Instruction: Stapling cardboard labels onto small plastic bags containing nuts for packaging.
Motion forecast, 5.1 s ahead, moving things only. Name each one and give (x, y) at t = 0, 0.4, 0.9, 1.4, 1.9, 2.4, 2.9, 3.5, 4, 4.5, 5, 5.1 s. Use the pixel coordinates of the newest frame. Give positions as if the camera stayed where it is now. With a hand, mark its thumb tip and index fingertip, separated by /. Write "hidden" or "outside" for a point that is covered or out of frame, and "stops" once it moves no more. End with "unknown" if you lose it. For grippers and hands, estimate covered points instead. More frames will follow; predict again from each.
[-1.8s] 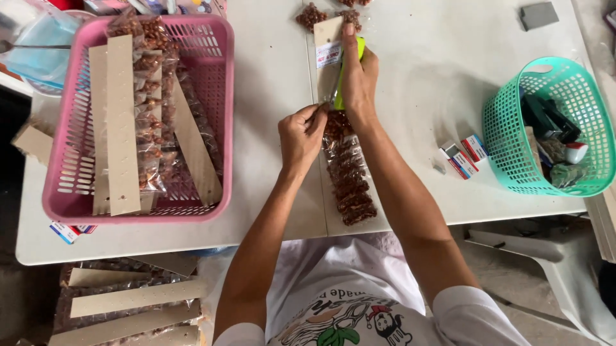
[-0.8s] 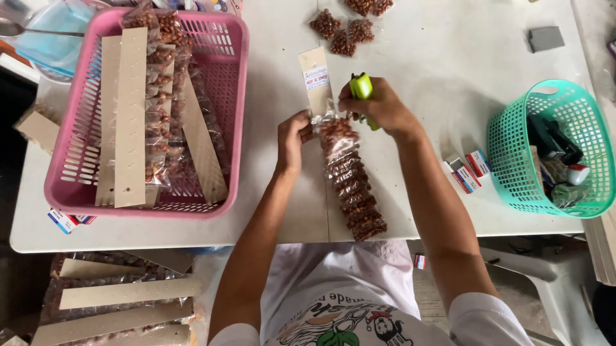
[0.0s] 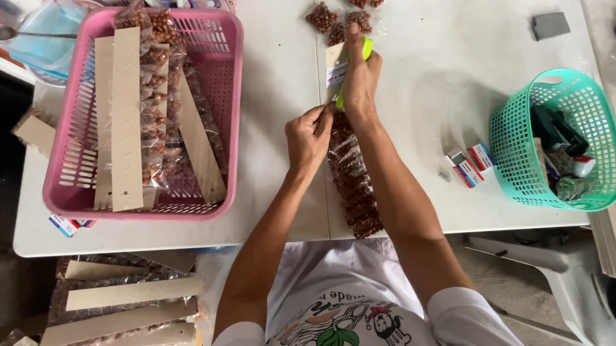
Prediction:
lime green stapler: (352, 73) (379, 19) (379, 24) (385, 24) (375, 52) (360, 92) (355, 73) (432, 81) (414, 164) (367, 143) (406, 155) (406, 155)
labeled cardboard strip filled with nut bags: (346, 142) (333, 157) (335, 155) (336, 151) (339, 149) (344, 146) (355, 150) (347, 112) (204, 133) stops
small clear bag of nuts: (340, 125) (319, 124) (316, 122) (321, 124) (323, 126) hidden hidden hidden hidden hidden hidden hidden
small clear bag of nuts: (358, 21) (358, 21) (358, 21) (358, 21) (338, 82) (330, 114) (345, 119) (328, 123) hidden hidden hidden hidden
left hand: (328, 110)/(334, 107) (305, 111)/(306, 127) (302, 107)/(306, 107) (305, 107)/(305, 105) (306, 111)/(307, 106) (317, 96)/(320, 100) (331, 112)/(334, 102) (300, 108)/(295, 129) (114, 193)/(97, 155) (314, 225)/(330, 215) (328, 213)/(340, 208) (328, 213)/(340, 208)
right hand: (352, 32)/(344, 63) (362, 24)/(373, 29) (379, 37)/(387, 32) (374, 31)/(389, 25) (350, 65)/(351, 51) (335, 94)/(337, 76) (361, 22)/(347, 51) (472, 50)/(461, 30) (423, 123)/(413, 136) (351, 146)/(373, 135) (480, 167)/(512, 134) outside

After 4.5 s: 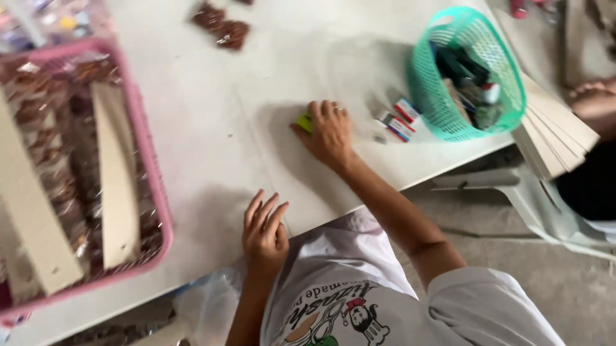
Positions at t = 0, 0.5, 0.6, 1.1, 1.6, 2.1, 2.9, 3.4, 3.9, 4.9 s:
lime green stapler: (306, 123) (342, 126) stops
rubber-banded bundle of cardboard strips: (547, 123) (547, 123) (547, 123) (542, 129) outside (338, 147) (337, 170) (335, 176) (333, 198) (397, 61)
single labeled cardboard strip: hidden hidden hidden hidden hidden hidden (311, 159) (333, 176) (165, 111) (231, 132)
left hand: (272, 220)/(285, 205) (284, 204)/(294, 196) (282, 204)/(294, 196) (290, 195)/(302, 186) (359, 170)/(374, 164) (302, 132)/(282, 112) (273, 133)/(270, 138) (288, 140)/(291, 126) (48, 125)/(9, 92) (254, 184)/(242, 180)
right hand: (293, 129)/(311, 113) (414, 120)/(436, 81) (602, 105)/(587, 79) (538, 105)/(543, 107) (612, 131)/outside (354, 200)/(367, 157) (334, 222)/(329, 186) (364, 171)/(307, 172) (346, 247)/(311, 215) (372, 121)/(392, 101)

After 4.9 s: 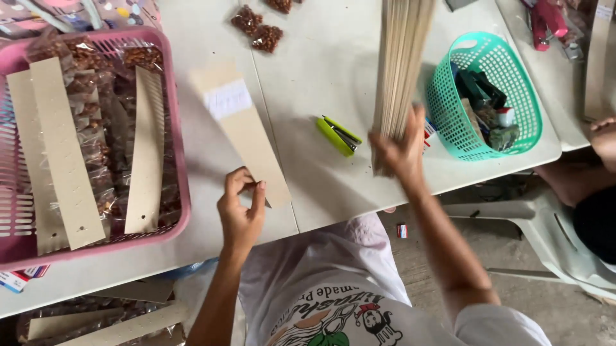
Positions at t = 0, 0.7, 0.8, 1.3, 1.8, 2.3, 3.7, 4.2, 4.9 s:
lime green stapler: (338, 136) (336, 134) (326, 132) outside (288, 96) (333, 67) (310, 95) (282, 85) (304, 101)
rubber-banded bundle of cardboard strips: (401, 77) (414, 16) stops
single labeled cardboard strip: (243, 133) (214, 139) (230, 138) (236, 145) (225, 135) (203, 76) (293, 61) (196, 78) (196, 76)
small clear bag of nuts: (246, 19) (246, 19) (246, 19) (246, 19) (284, 131) (285, 162) stops
small clear bag of nuts: (267, 37) (267, 37) (267, 37) (267, 37) (309, 128) (311, 153) stops
small clear bag of nuts: hidden outside outside outside (302, 69) (303, 90) (303, 143) (258, 151) (244, 150)
small clear bag of nuts: hidden hidden hidden outside (265, 79) (273, 103) stops
left hand: (260, 182)/(250, 178) (241, 191)/(225, 172) (255, 192)/(237, 170) (258, 186)/(240, 170) (254, 183)/(234, 167) (230, 121)/(232, 116) (297, 128)/(300, 129) (245, 134)/(238, 127) (236, 133)/(236, 125)
right hand: (375, 130)/(394, 112) (342, 126)/(336, 106) (329, 142)/(330, 120) outside (290, 108)/(276, 86) (319, 83)/(326, 79) (314, 52)/(319, 84) (279, 96)/(282, 81) (286, 118)/(291, 106)

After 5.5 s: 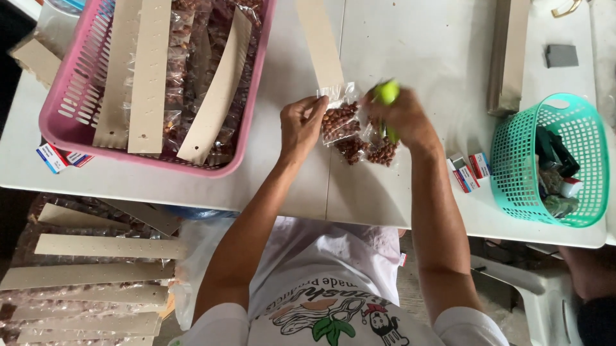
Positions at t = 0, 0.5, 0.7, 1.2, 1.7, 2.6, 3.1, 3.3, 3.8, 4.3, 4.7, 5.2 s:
lime green stapler: (388, 106) (380, 81) (376, 81) (427, 103) (367, 110) (424, 113) (410, 127) (378, 112) (391, 100) (388, 99) (391, 120) (365, 117)
single labeled cardboard strip: (320, 40) (361, 53) (359, 55) (315, 56) (322, 59) (336, 74) (335, 75) (344, 74) (377, 76) (325, 83) (303, 95) (316, 91)
small clear bag of nuts: (351, 149) (351, 149) (351, 149) (351, 149) (351, 149) (351, 149) (351, 149) (351, 149) (351, 149) (351, 149) (354, 134) (329, 138)
small clear bag of nuts: (381, 151) (381, 151) (381, 151) (381, 151) (381, 151) (381, 151) (372, 158) (348, 137) (361, 142) (339, 147) (324, 150) hidden
small clear bag of nuts: hidden hidden hidden (386, 107) (337, 133) (347, 146) hidden hidden hidden hidden hidden hidden
small clear bag of nuts: (339, 118) (361, 126) (360, 128) (331, 143) hidden hidden hidden hidden hidden hidden hidden hidden
left hand: (329, 100)/(334, 100) (349, 114)/(347, 132) (350, 116)/(355, 114) (318, 118)/(320, 112) (322, 116)/(327, 120) (335, 128)/(337, 127) (328, 124)/(334, 115) (331, 124)/(333, 117) (352, 125)/(357, 123) (326, 131)/(328, 125) (303, 127)/(307, 125) (317, 124)/(321, 124)
right hand: (371, 102)/(368, 100) (384, 33)/(389, 72) (379, 39)/(379, 71) (394, 102)/(400, 94) (342, 110)/(345, 109) (396, 105)/(408, 119) (377, 138)/(379, 128) (354, 116)/(357, 111) (408, 61)/(390, 85) (378, 76)/(374, 89) (365, 127)/(372, 125) (338, 123)/(344, 117)

